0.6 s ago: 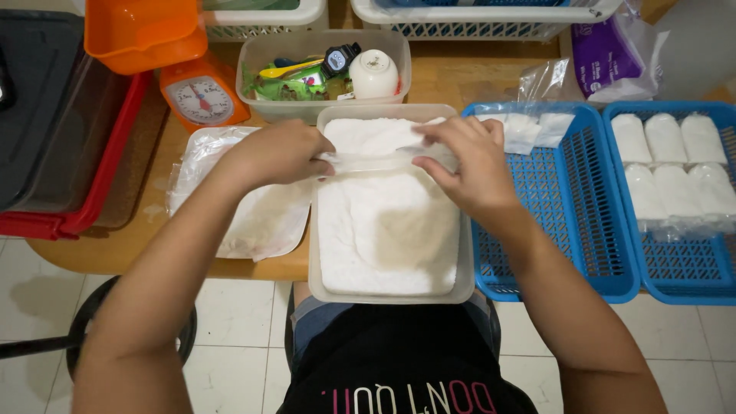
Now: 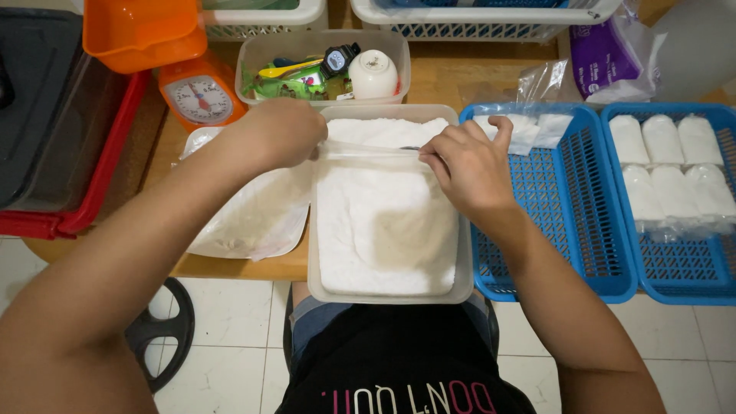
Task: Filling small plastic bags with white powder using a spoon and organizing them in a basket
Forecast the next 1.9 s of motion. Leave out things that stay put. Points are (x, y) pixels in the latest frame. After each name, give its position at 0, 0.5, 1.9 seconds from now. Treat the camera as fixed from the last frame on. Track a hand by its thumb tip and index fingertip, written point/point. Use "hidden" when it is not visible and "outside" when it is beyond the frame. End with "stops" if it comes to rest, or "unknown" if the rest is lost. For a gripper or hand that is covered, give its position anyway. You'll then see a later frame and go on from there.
left hand: (311, 155)/(308, 144) (303, 113)/(307, 129) (301, 122)/(310, 131)
right hand: (425, 155)/(429, 156) (423, 158)/(426, 156) (412, 163)/(428, 162)

